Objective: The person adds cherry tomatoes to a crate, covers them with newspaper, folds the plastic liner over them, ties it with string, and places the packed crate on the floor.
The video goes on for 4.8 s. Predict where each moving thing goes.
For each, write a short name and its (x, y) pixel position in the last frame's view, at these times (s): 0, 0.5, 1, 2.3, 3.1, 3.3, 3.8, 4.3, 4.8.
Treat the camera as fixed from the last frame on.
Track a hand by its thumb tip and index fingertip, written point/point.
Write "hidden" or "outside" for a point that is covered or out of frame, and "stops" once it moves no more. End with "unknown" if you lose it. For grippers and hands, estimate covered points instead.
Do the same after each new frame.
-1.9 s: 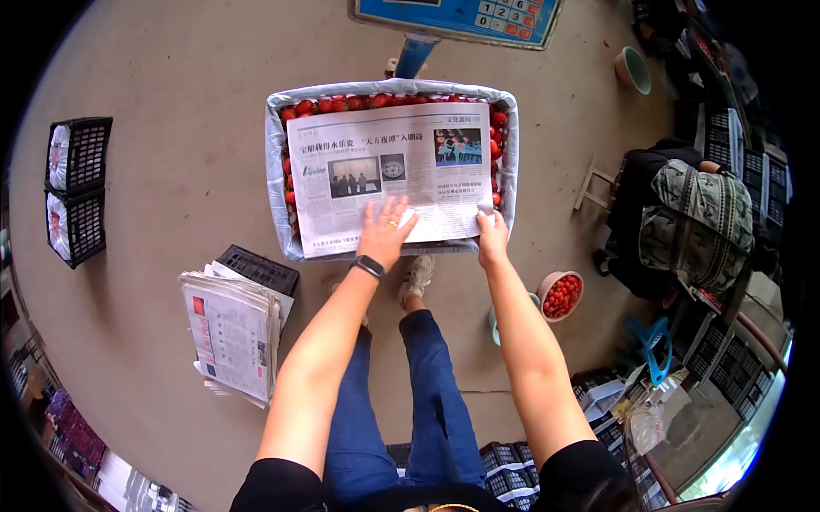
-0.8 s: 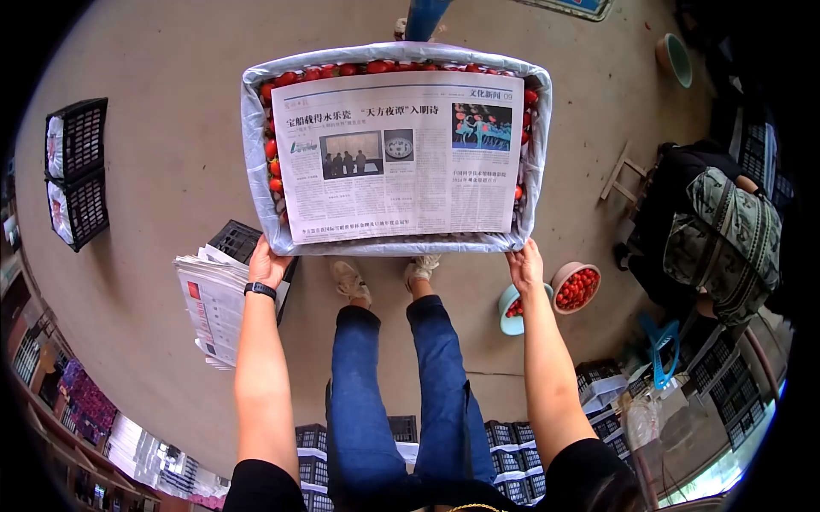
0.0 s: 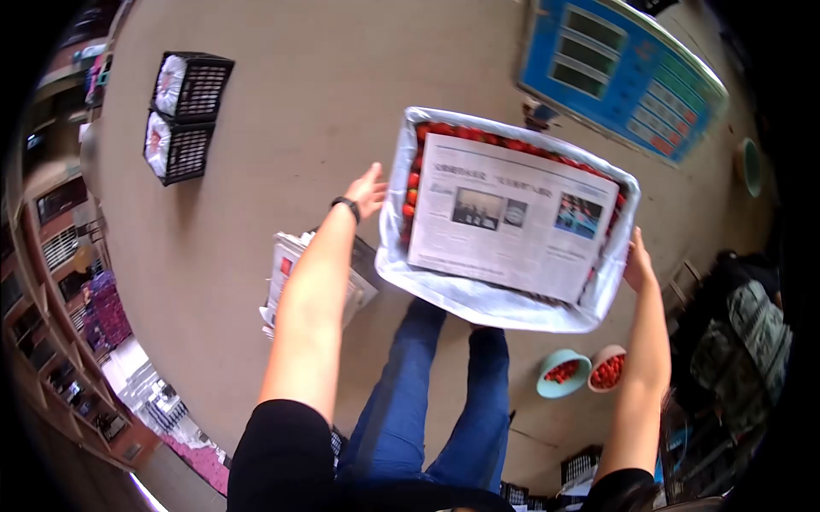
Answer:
white crate liner: (507, 220) (508, 214) (528, 224) (537, 223) (471, 193) (471, 191) (494, 196) (511, 197) (521, 200)
red string: hidden hidden hidden hidden hidden hidden hidden (416, 241) (478, 186)
left hand: (378, 164)/(383, 175) (393, 134)/(395, 135) (360, 167)/(357, 160) (480, 246)/(477, 204) (386, 233)/(388, 208) (396, 234)/(383, 190) (408, 232)/(392, 190) (435, 199)/(426, 200) (471, 196)/(467, 216)
right hand: (635, 228)/(612, 236) (642, 201)/(643, 201) (623, 268)/(641, 269) (589, 372)/(611, 360) (397, 217)/(399, 217) (397, 204)/(417, 196) (413, 220)/(415, 226) (411, 261)/(418, 270) (596, 242)/(603, 228)

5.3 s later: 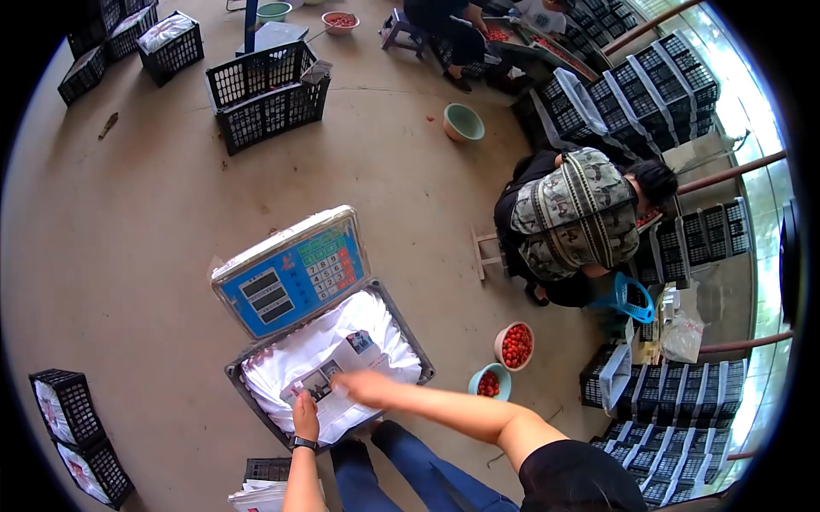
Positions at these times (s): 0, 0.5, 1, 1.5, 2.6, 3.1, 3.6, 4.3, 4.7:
red string: (301, 389) (317, 387) (333, 385) (330, 375) (322, 392) (328, 387) (335, 384) (321, 394) (335, 377)
left hand: (304, 393)/(313, 406) (332, 396)/(328, 393) (328, 391)/(329, 384) (323, 381)/(318, 367) (307, 382)/(314, 381) (328, 401)/(316, 386) (307, 381)/(326, 387) (298, 396)/(312, 394) (258, 419)/(270, 433)
right hand: (340, 385)/(337, 385) (313, 420)/(304, 413) (347, 379)/(348, 378) (341, 380)/(340, 376) (335, 384)/(332, 377) (336, 375)/(340, 372) (357, 412)/(361, 407) (326, 365)/(331, 373) (375, 317)/(377, 333)

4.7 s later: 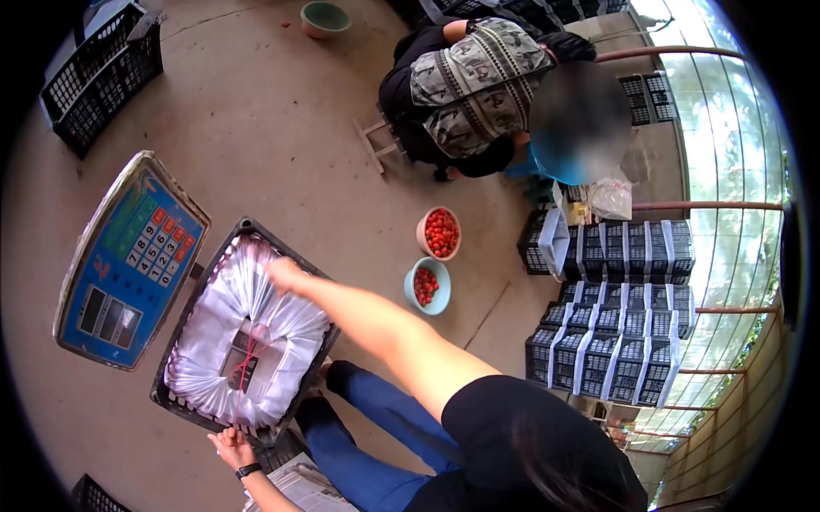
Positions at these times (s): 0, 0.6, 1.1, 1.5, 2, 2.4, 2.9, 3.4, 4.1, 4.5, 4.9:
white crate liner: (246, 333) (237, 351) stops
red string: (249, 352) (237, 366) (242, 369) (233, 381) (233, 350) (246, 341) (258, 338) (244, 367) (240, 371) (237, 365) (230, 366)
left hand: (206, 435)/(223, 443) (193, 422)/(212, 436) (211, 426)/(231, 438) (202, 420)/(225, 432) (240, 371)/(223, 355) (234, 370)/(232, 365) (237, 373)/(239, 369) (243, 373)/(228, 358) (235, 376)/(237, 363) (225, 365)/(227, 354) (220, 367)/(208, 357)
right hand: (262, 263)/(271, 280) (259, 328)/(269, 315) (258, 341)/(254, 337) (247, 358)/(239, 352) (242, 335)/(242, 338) (261, 290)/(255, 295) (311, 257)/(301, 261) (247, 426)/(239, 425) (247, 356)/(247, 351) (255, 375)/(252, 370) (228, 349)/(232, 359)

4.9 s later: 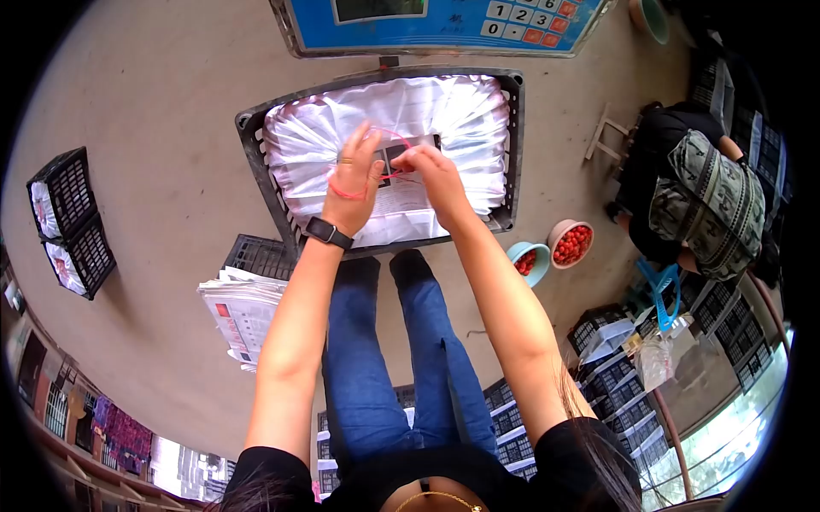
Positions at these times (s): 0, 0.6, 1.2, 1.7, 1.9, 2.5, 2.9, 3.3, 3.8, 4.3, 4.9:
red string: (391, 170) (391, 175) (376, 162) (404, 172) (406, 178) (391, 174) (386, 158) (388, 171) (391, 175) (384, 183) (389, 168)
left hand: (381, 160)/(379, 139) (301, 179)/(310, 210) (371, 159)/(385, 170) (382, 172)/(390, 171) (387, 170)/(392, 174) (386, 167)/(395, 172) (381, 175)/(383, 153) (380, 162)/(374, 143) (356, 189)/(347, 170) (319, 179)/(327, 168) (268, 377)/(248, 364)
right hand: (410, 155)/(398, 166) (446, 118)/(451, 135) (395, 162)/(398, 180) (447, 134)/(437, 144) (471, 151)/(458, 139) (410, 185)/(412, 180) (399, 175)/(389, 153) (392, 166)/(384, 160) (428, 163)/(429, 159) (418, 175)/(429, 174) (513, 290)/(512, 282)

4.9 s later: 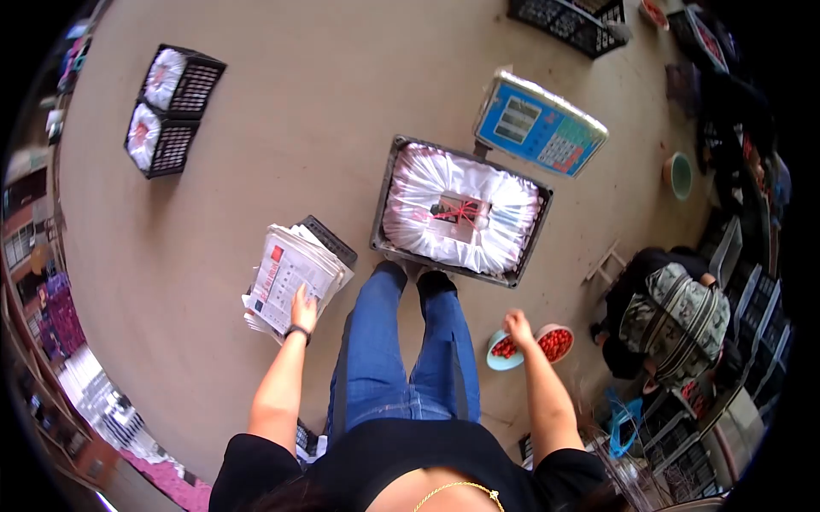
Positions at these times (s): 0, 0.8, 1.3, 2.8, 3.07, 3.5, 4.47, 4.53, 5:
black plastic crate of cherry tomatoes: (461, 211) (461, 211) (461, 211) (458, 210) (456, 211) (397, 201) (339, 186) (337, 186) (328, 181)
folded newspaper sheet: (457, 215) (457, 215) (457, 215) (463, 217) (462, 218) (393, 204) (340, 189) (338, 190) (328, 181)
white crate liner: (461, 210) (461, 210) (461, 210) (458, 211) (456, 211) (397, 200) (339, 186) (338, 186) (330, 181)
red string: (463, 211) (463, 211) (463, 211) (464, 213) (465, 214) (393, 199) (336, 185) (335, 184) (329, 176)
left hand: (313, 300)/(302, 284) (285, 368)/(284, 359) (280, 309)/(283, 299) (392, 169)/(394, 171) (391, 168)/(393, 172) (329, 156)/(331, 159) (291, 142)/(294, 147) (290, 141)/(293, 147) (296, 124)/(297, 132)
right hand: (505, 316)/(506, 313) (528, 286)/(522, 281) (542, 358)/(537, 354) (381, 224)/(381, 224) (379, 225)/(378, 224) (318, 209)/(319, 209) (277, 190)/(277, 191) (277, 188)/(276, 188) (263, 166)/(263, 167)

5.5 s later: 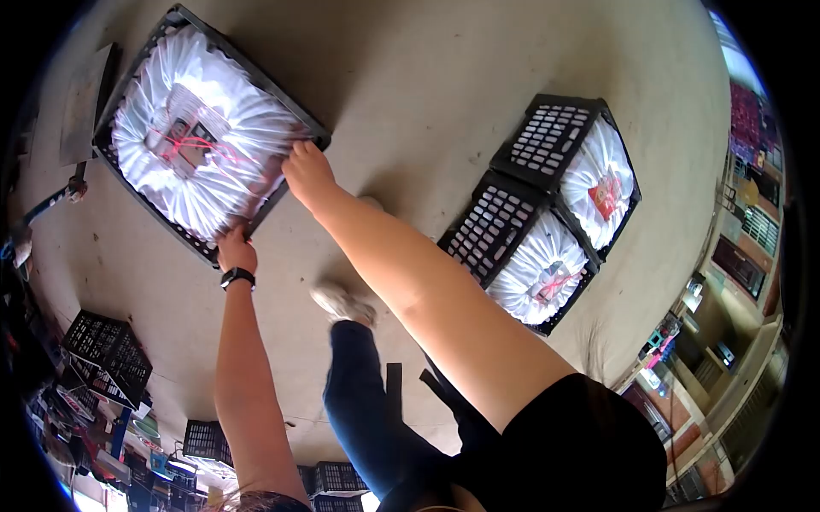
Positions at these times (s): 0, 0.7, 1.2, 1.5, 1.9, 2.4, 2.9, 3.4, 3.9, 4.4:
black plastic crate of cherry tomatoes: (205, 137) (348, 291) (420, 353) (452, 359) (469, 355) (483, 357) stops
folded newspaper sheet: (188, 133) (353, 306) (431, 370) (467, 376) (485, 369) (500, 371) (504, 379) stops
white crate liner: (205, 137) (348, 291) (419, 352) (452, 359) (469, 354) (483, 357) stops
red string: (181, 142) (351, 315) (429, 375) (467, 382) (486, 374) (501, 375) (505, 383) stops
left hand: (241, 239)/(244, 226) (387, 367)/(388, 356) (452, 397)/(450, 388) (481, 394)/(479, 388) (499, 383)/(498, 378) (511, 383)/(510, 377) (518, 454)/(511, 452) (458, 510)/(456, 507) outside outside
right hand: (291, 168)/(295, 169) (434, 327)/(434, 326) (485, 361)/(485, 359) (512, 363)/(512, 362) (527, 352)/(527, 351) (538, 354)/(537, 352) (593, 364)/(594, 363) (520, 467)/(516, 465) (542, 444)/(544, 441) (433, 505)/(435, 492)

